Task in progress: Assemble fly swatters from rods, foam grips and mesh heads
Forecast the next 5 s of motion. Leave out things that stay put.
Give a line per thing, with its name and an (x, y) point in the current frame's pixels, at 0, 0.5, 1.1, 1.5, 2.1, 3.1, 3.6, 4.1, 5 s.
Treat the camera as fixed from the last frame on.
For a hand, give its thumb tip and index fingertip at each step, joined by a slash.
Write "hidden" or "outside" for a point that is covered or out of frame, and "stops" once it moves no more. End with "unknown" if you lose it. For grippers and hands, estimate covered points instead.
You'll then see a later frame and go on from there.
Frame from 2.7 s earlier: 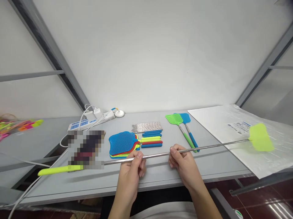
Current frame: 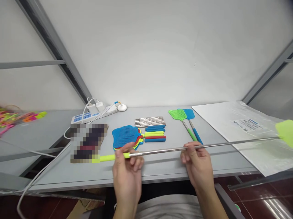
yellow telescopic fly swatter: (195, 148) (196, 152) (184, 147) (182, 148) (173, 150) (161, 149) (167, 156) (159, 148) (180, 141)
left hand: (120, 150)/(133, 145) (115, 152)/(132, 149) (99, 151)/(116, 150) (102, 152)/(118, 152) (97, 154)/(114, 150) (101, 156)/(119, 151) (107, 158)/(124, 157) (113, 149)/(116, 147) (147, 161)/(144, 172)
right hand: (188, 145)/(185, 147) (180, 151)/(175, 149) (205, 141)/(193, 141) (203, 141)/(193, 146) (213, 140)/(198, 140) (216, 141)/(206, 133) (211, 150)/(201, 143) (200, 138)/(194, 134) (210, 117)/(204, 122)

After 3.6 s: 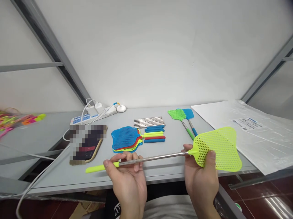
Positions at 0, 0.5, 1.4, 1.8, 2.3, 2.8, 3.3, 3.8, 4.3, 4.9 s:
yellow telescopic fly swatter: (166, 156) (157, 148) (179, 141) (181, 141) (191, 135) (183, 138) (175, 140) (164, 129) (189, 117) (186, 122)
left hand: (105, 159)/(122, 159) (112, 150)/(114, 149) (146, 162)/(143, 173) (138, 155)/(129, 177) (153, 156)/(154, 172) (158, 161)/(161, 173) (153, 159)/(157, 174) (158, 150)/(168, 156) (147, 153)/(153, 149) (120, 150)/(122, 147)
right hand: (210, 150)/(200, 142) (199, 138)/(193, 133) (208, 116)/(202, 121) (207, 116)/(205, 130) (190, 124)/(185, 141) (174, 134)/(156, 139) (189, 120)/(180, 114) (171, 142)/(165, 133) (193, 125)/(190, 127) (186, 126)/(187, 123)

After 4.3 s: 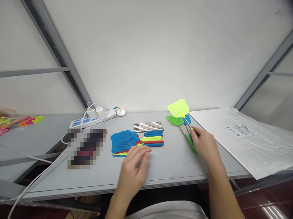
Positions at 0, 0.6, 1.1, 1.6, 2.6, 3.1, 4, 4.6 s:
yellow telescopic fly swatter: (187, 123) (184, 128) stops
telescopic metal rod: hidden hidden (143, 124) (146, 123) (170, 139) (165, 168) (190, 146) (186, 146)
blue foam grip: (154, 145) (154, 145) (154, 145) (154, 145) (158, 152) (146, 170) (162, 155) (161, 159)
left hand: (147, 156)/(153, 153) (121, 153)/(123, 151) (122, 155)/(126, 155) (132, 152)/(137, 149) (154, 155)/(155, 153) (137, 166)/(150, 173) (163, 154)/(163, 158) (165, 160)/(166, 159)
right hand: (191, 131)/(188, 132) (184, 131)/(185, 129) (143, 124)/(143, 120) (143, 124)/(143, 122) (169, 141)/(168, 140) (158, 169)/(160, 177) (196, 136)/(185, 144) (190, 134)/(181, 145)

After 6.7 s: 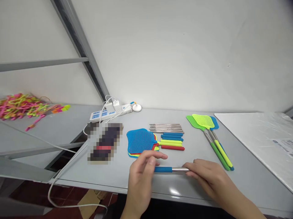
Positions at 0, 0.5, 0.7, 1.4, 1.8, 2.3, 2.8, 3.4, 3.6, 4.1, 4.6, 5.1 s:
telescopic metal rod: (183, 170) (150, 164) (142, 162) (114, 153) (116, 152) (151, 157) (193, 162) (193, 163) (192, 163) (193, 167) stops
blue foam grip: (159, 170) (136, 173) (129, 173) (102, 174) (102, 176) (135, 172) (178, 166) (180, 166) (179, 165) hidden hidden hidden
blue mesh swatter head: (141, 141) (141, 141) (141, 141) (141, 143) (139, 145) (180, 138) (246, 155) (235, 155) (236, 156) (237, 158) stops
left hand: (153, 156)/(163, 158) (140, 173)/(143, 170) (132, 173)/(134, 173) (107, 167)/(112, 161) (107, 169)/(112, 163) (140, 170)/(146, 164) (180, 168)/(182, 162) (181, 170)/(183, 163) (180, 169)/(182, 162) (180, 171)/(182, 168) (181, 172)/(182, 170) (182, 172)/(182, 173)
right hand: (189, 172)/(184, 172) (159, 151)/(155, 153) (149, 151)/(153, 156) (139, 156)/(145, 130) (137, 157)/(140, 131) (177, 135)/(174, 128) (216, 163)/(220, 170) (231, 161)/(228, 173) (228, 160)/(229, 173) (228, 162)/(230, 171) (228, 161)/(232, 174) (224, 163)/(227, 171)

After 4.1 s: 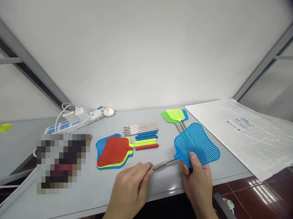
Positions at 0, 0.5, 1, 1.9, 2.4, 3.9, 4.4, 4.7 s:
telescopic metal rod: (162, 164) (163, 165) (162, 165) (170, 177) (154, 182) (163, 200) (168, 194) (166, 194)
blue foam grip: hidden hidden hidden hidden (112, 192) (102, 214) outside outside
blue mesh swatter head: (196, 145) (196, 147) (196, 147) (212, 149) (205, 175) (232, 201) (268, 194) (270, 190)
left hand: (150, 172)/(153, 168) (151, 172)/(154, 170) (151, 173)/(154, 172) (161, 189)/(164, 185) (87, 195)/(111, 185) (148, 198)/(151, 201) (124, 210)/(128, 206) (108, 218)/(116, 210)
right hand: (190, 151)/(193, 158) (190, 150)/(195, 160) (186, 152)/(191, 159) (183, 169)/(180, 168) (170, 174)/(167, 168) (167, 192)/(162, 200) (207, 174)/(197, 181) (216, 166)/(207, 175)

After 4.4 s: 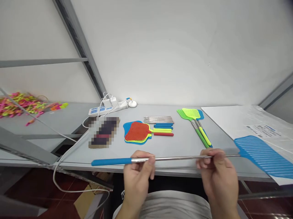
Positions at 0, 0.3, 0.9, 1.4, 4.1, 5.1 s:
telescopic metal rod: (183, 158) (182, 156) (188, 153) (182, 147) (183, 127) (180, 123)
blue foam grip: (112, 162) (101, 164) (121, 153) (79, 151) (129, 130) (108, 138)
left hand: (153, 157)/(153, 159) (144, 156)/(146, 158) (153, 150)/(157, 151) (115, 147)/(125, 148) (125, 127)/(134, 129) (100, 134)/(113, 135)
right hand: (217, 152)/(208, 157) (227, 146)/(217, 154) (170, 151)/(167, 151) (225, 142)/(223, 143) (198, 127)/(193, 129) (186, 124)/(182, 125)

